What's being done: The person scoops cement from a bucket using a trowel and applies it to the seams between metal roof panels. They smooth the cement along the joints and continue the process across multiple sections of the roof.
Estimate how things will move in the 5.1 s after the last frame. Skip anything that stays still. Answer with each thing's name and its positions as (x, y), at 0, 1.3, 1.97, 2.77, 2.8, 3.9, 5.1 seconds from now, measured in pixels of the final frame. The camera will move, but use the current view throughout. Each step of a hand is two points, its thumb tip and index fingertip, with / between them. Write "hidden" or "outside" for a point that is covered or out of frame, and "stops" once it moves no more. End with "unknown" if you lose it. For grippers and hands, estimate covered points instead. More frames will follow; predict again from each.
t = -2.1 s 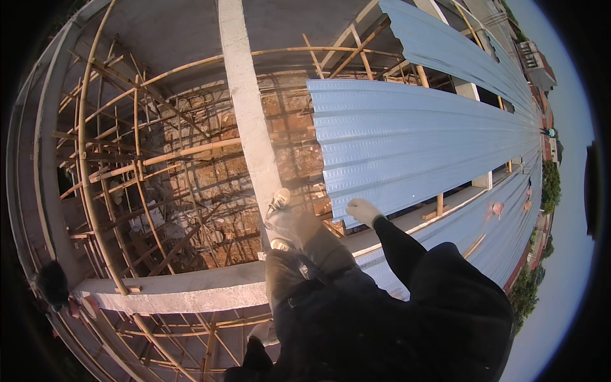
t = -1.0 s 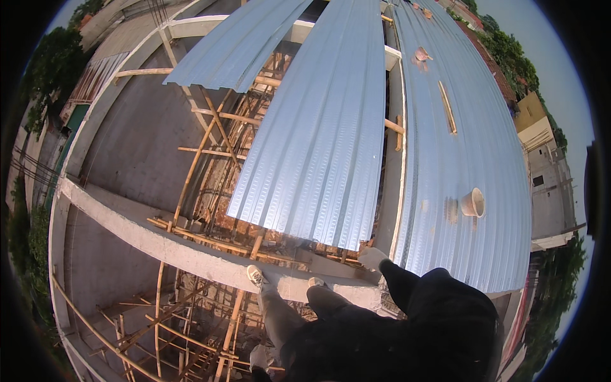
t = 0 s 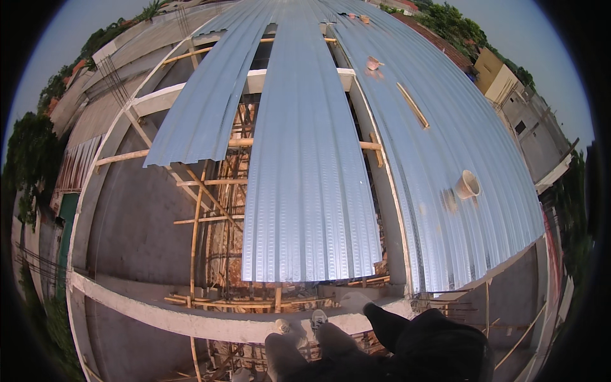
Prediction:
long corrugated metal roof panel: (305, 153) (305, 153) (305, 153) (297, 218) (296, 218) (302, 227) (301, 236)
left hand: (245, 361)/(248, 361) (202, 333)/(204, 333) (219, 305)/(219, 307) (248, 255)/(247, 261) stops
right hand: (341, 303)/(343, 305) (315, 339)/(319, 340) (312, 324)/(314, 326) (310, 278)/(307, 276) (309, 277)/(307, 274) (306, 283)/(308, 282) (291, 301)/(297, 298)

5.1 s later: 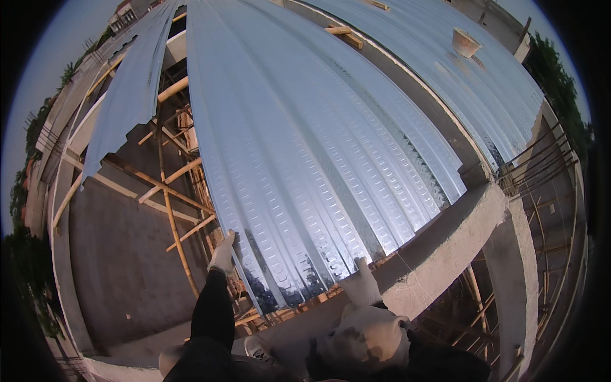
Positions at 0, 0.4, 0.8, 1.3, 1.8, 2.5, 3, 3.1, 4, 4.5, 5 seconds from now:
long corrugated metal roof panel: (301, 143) (322, 157) (317, 156) (305, 150) (299, 143) (268, 141) (268, 156) (273, 152) (302, 175) stops
left hand: (230, 232)/(237, 238) (226, 229)/(228, 243) (217, 227)/(223, 235) (232, 234)/(235, 243) (226, 245)/(230, 254) (230, 233)/(235, 244) (246, 229)/(250, 234) (253, 228)/(254, 233) (240, 230)/(249, 229) (232, 227)/(240, 226) (235, 230)/(240, 228)
right hand: (344, 271)/(349, 259) (333, 277)/(337, 267) (340, 263)/(332, 276) (350, 269)/(348, 283) (327, 286)/(337, 284) (353, 258)/(341, 268) (368, 281)/(358, 289) (366, 294)/(358, 304) (310, 284)/(305, 288) (306, 288)/(301, 280) (305, 290)/(301, 279)

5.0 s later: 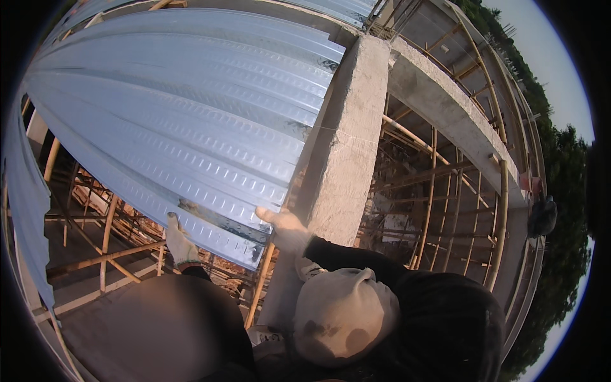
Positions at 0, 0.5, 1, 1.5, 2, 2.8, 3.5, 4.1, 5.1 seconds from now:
long corrugated metal roof panel: (186, 115) (190, 119) (197, 125) (209, 139) (210, 137) (219, 136) (219, 118) (224, 121) (227, 133)
left hand: (169, 214)/(173, 212) (171, 219)/(174, 214) (177, 214)/(183, 207) (175, 211)/(182, 202) (200, 217)/(206, 210) (206, 225)/(211, 222) (204, 220)/(211, 215) (161, 201)/(166, 199) (200, 209)/(203, 206)
right hand: (258, 209)/(250, 206) (271, 211)/(269, 209) (296, 208)/(287, 196) (317, 205)/(307, 182) (320, 209)/(315, 196) (342, 174)/(314, 185) (328, 178)/(323, 181) (333, 176)/(322, 171) (355, 187)/(355, 188)

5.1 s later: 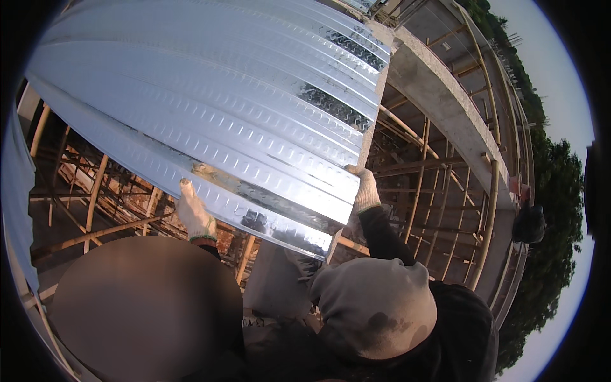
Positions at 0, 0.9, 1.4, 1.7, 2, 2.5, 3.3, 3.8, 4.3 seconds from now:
long corrugated metal roof panel: (220, 100) (182, 87) (207, 80) (223, 82) (219, 82) (228, 97) (212, 84) (199, 78) (153, 57)
left hand: (185, 180)/(189, 178) (207, 183)/(210, 183) (196, 186)/(202, 182) (178, 183)/(187, 176) (155, 171)/(158, 171) (152, 170)/(158, 171) (170, 175)/(169, 172) (180, 176)/(178, 172) (180, 246)/(173, 241)
right hand: (349, 166)/(349, 168) (354, 168)/(341, 165) (350, 161)/(344, 164) (353, 166)/(347, 169) (346, 164)/(338, 167) (359, 165)/(349, 162) (365, 158)/(368, 159) (326, 167)/(330, 160) (368, 262)/(370, 261)

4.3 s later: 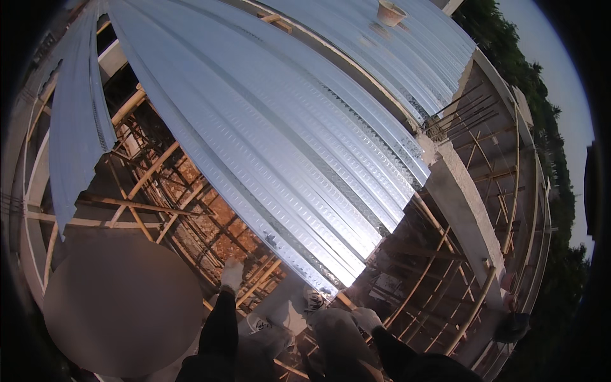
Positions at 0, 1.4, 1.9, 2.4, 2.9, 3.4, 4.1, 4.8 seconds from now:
left hand: (238, 264)/(232, 258) outside/(175, 381) outside/(169, 380) (168, 380)/(169, 368) (159, 371)/(162, 361) (271, 302)/(267, 294) (304, 276)/(304, 278) (368, 174)/(356, 180)
right hand: (352, 316)/(353, 316) outside (481, 380)/outside outside outside (493, 220)/(485, 219) (510, 259)/(507, 264) (515, 135)/(509, 143)

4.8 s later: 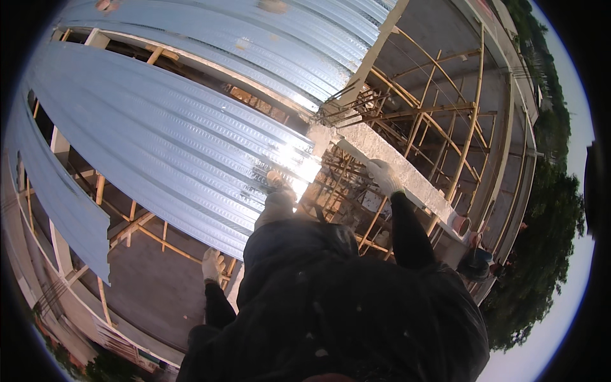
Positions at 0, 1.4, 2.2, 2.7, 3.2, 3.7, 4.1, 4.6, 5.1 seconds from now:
left hand: (214, 249)/(215, 245) (228, 126)/(226, 130) (248, 116)/(250, 117) (187, 104)/(189, 109) (176, 109)/(179, 115) (183, 92)/(187, 98) (172, 97)/(177, 103) (75, 112)/(78, 122) (144, 87)/(152, 90)
right hand: (371, 165)/(369, 165) (355, 19)/(354, 24) outside outside outside outside outside outside outside

